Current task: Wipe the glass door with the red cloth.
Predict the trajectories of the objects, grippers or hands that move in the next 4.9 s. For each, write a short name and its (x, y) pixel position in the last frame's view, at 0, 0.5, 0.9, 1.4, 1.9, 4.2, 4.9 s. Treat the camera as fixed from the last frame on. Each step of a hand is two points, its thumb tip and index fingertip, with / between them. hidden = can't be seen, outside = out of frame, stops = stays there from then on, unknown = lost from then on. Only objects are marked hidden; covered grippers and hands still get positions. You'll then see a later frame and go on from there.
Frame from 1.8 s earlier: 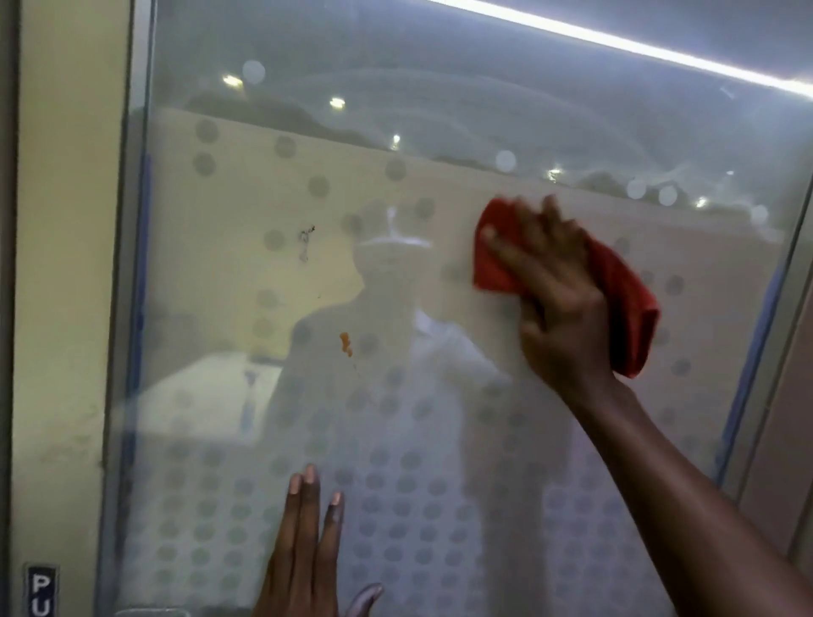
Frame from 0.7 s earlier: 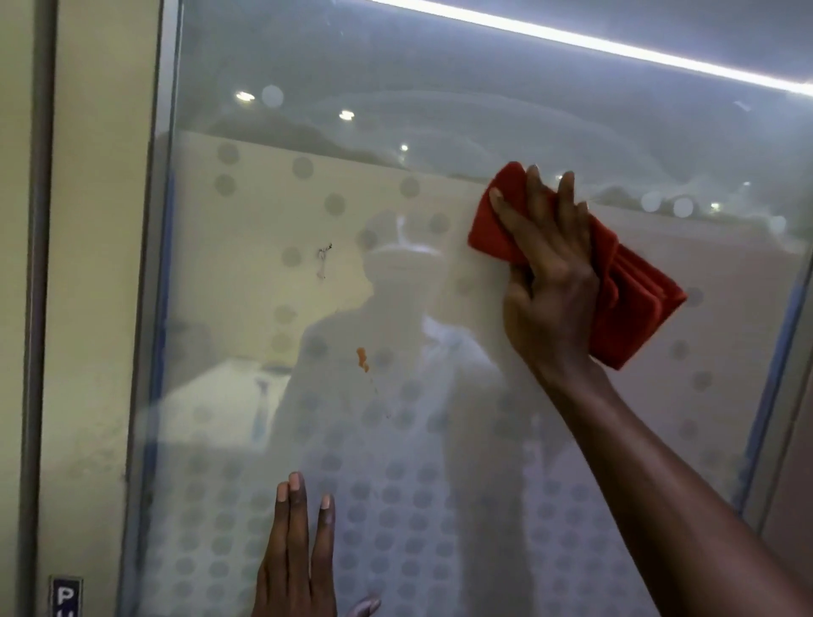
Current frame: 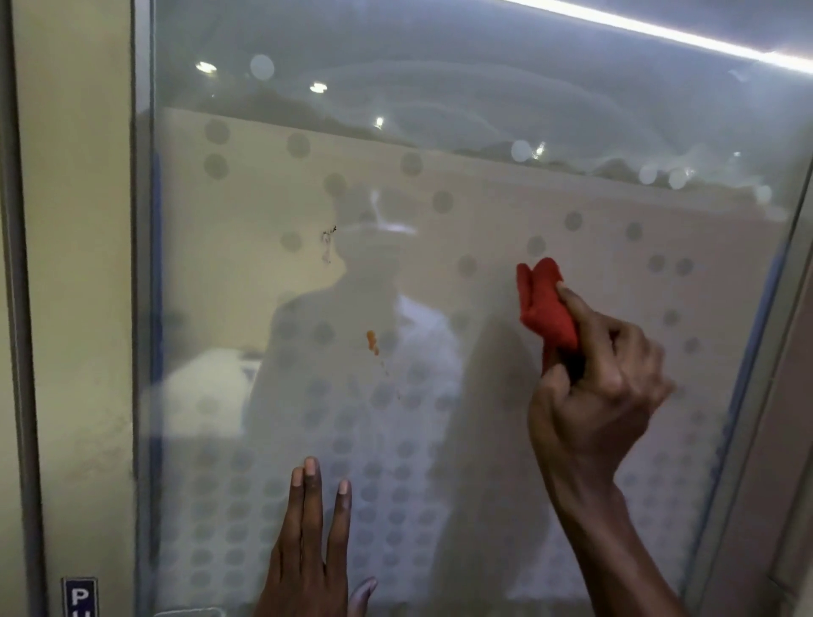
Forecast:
red cloth: (551, 318) (473, 373) (463, 347) (508, 346) (467, 375) (376, 385) (270, 482)
left hand: (385, 589)/(345, 478) outside/(344, 494) outside/(342, 513) outside/(342, 511) outside/(342, 509) (194, 506)/(192, 475) (214, 566)/(161, 487)
right hand: (566, 374)/(578, 289) (495, 404)/(443, 347) (476, 394)/(419, 338) (518, 410)/(458, 337) (474, 429)/(413, 370) (352, 440)/(307, 372) (226, 527)/(202, 464)

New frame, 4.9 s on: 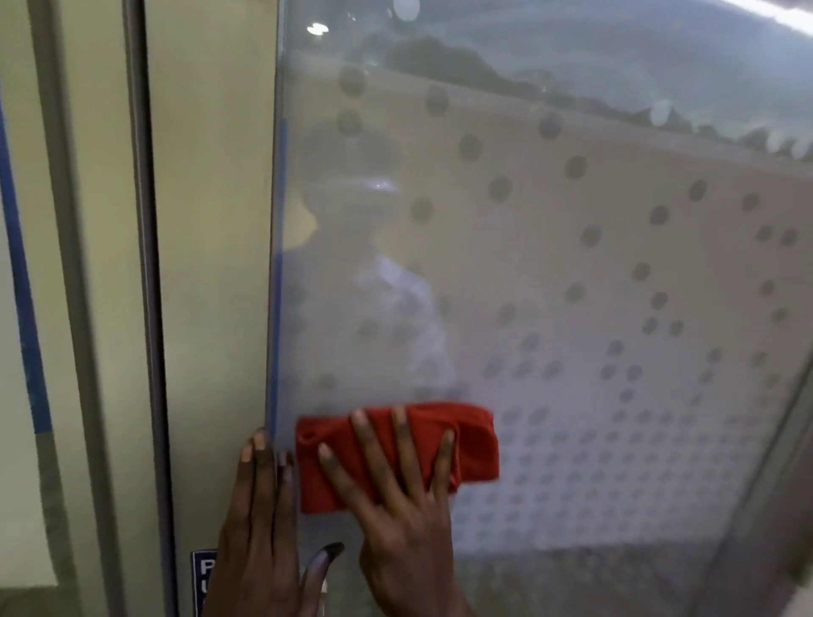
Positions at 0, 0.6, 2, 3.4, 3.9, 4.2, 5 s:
red cloth: (396, 454) (535, 315) (613, 531) (365, 540) (392, 420) (385, 525) (350, 428)
left hand: (341, 533)/(276, 462) (364, 547)/(287, 454) (404, 552)/(345, 457) (280, 577)/(262, 488) (283, 614)/(274, 489) (261, 607)/(269, 489) (265, 588)/(222, 481)
right hand: (357, 498)/(331, 439) (500, 371)/(493, 281) (580, 570)/(612, 512) (335, 587)/(311, 521) (364, 477)/(344, 392) (360, 572)/(337, 497) (328, 480)/(293, 405)

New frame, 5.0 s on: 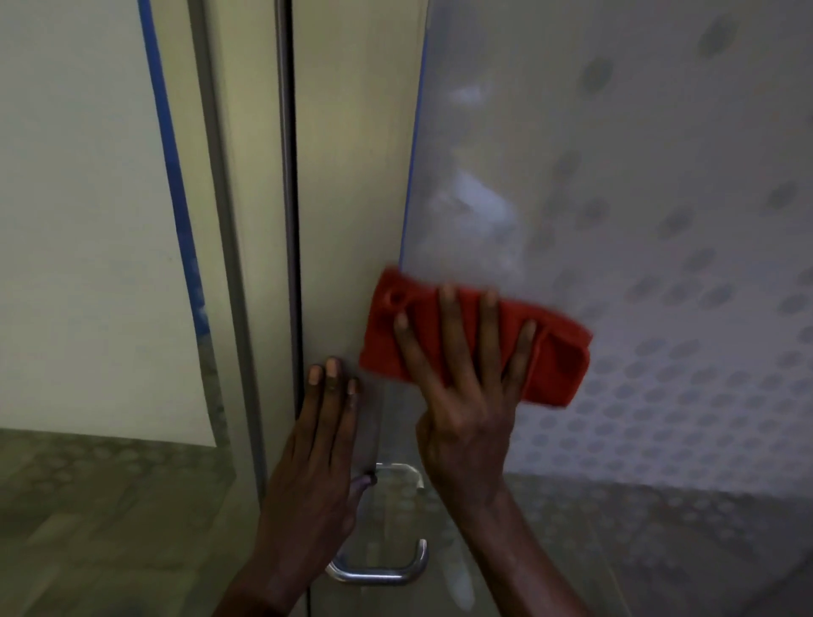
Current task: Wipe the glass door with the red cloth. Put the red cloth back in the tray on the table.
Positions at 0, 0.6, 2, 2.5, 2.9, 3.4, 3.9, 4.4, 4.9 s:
red cloth: (475, 340) (469, 317) (489, 508) outside outside outside hidden hidden hidden
left hand: (380, 477)/(343, 379) (371, 485)/(342, 378) (376, 507)/(352, 384) unknown
right hand: (447, 389)/(420, 310) (445, 347)/(420, 276) (491, 589)/(459, 487) unknown

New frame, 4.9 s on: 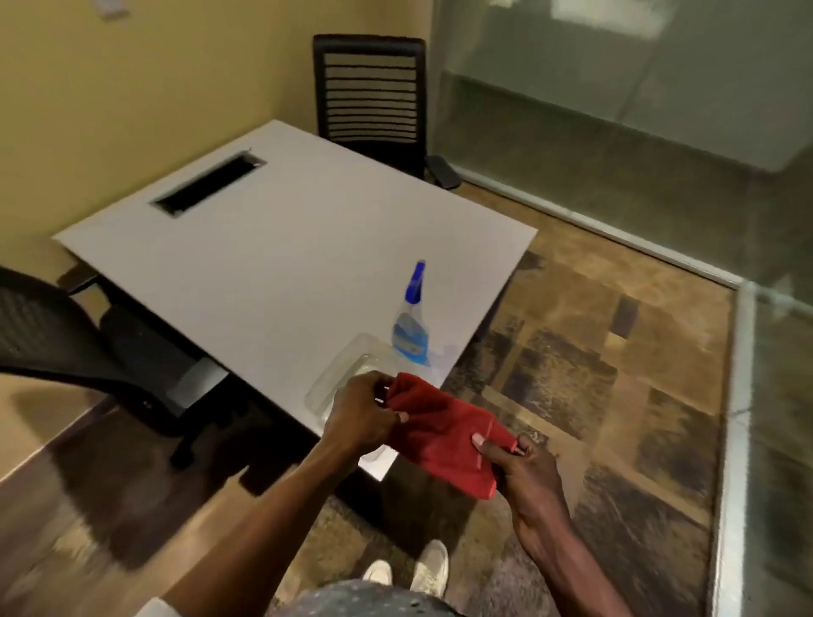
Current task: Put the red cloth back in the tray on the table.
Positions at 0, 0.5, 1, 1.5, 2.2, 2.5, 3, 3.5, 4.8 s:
red cloth: (447, 435) (389, 406) (358, 395) (352, 403) stops
blue spray bottle: (410, 319) (410, 319) (410, 319) (410, 319) (410, 319) (410, 319) (412, 306) (399, 299) (379, 345)
left hand: (409, 419)/(402, 386) (357, 391)/(351, 366) (336, 374)/(333, 358) (320, 383)/(329, 376) (330, 381)/(315, 366) (318, 384)/(310, 375) stops
right hand: (471, 445)/(478, 429) (416, 402)/(431, 392) (378, 396)/(394, 386) (363, 410)/(378, 392) (379, 366)/(400, 354) (391, 310)/(424, 296) (397, 292)/(414, 281) (383, 289)/(405, 274) (369, 349)/(389, 340)

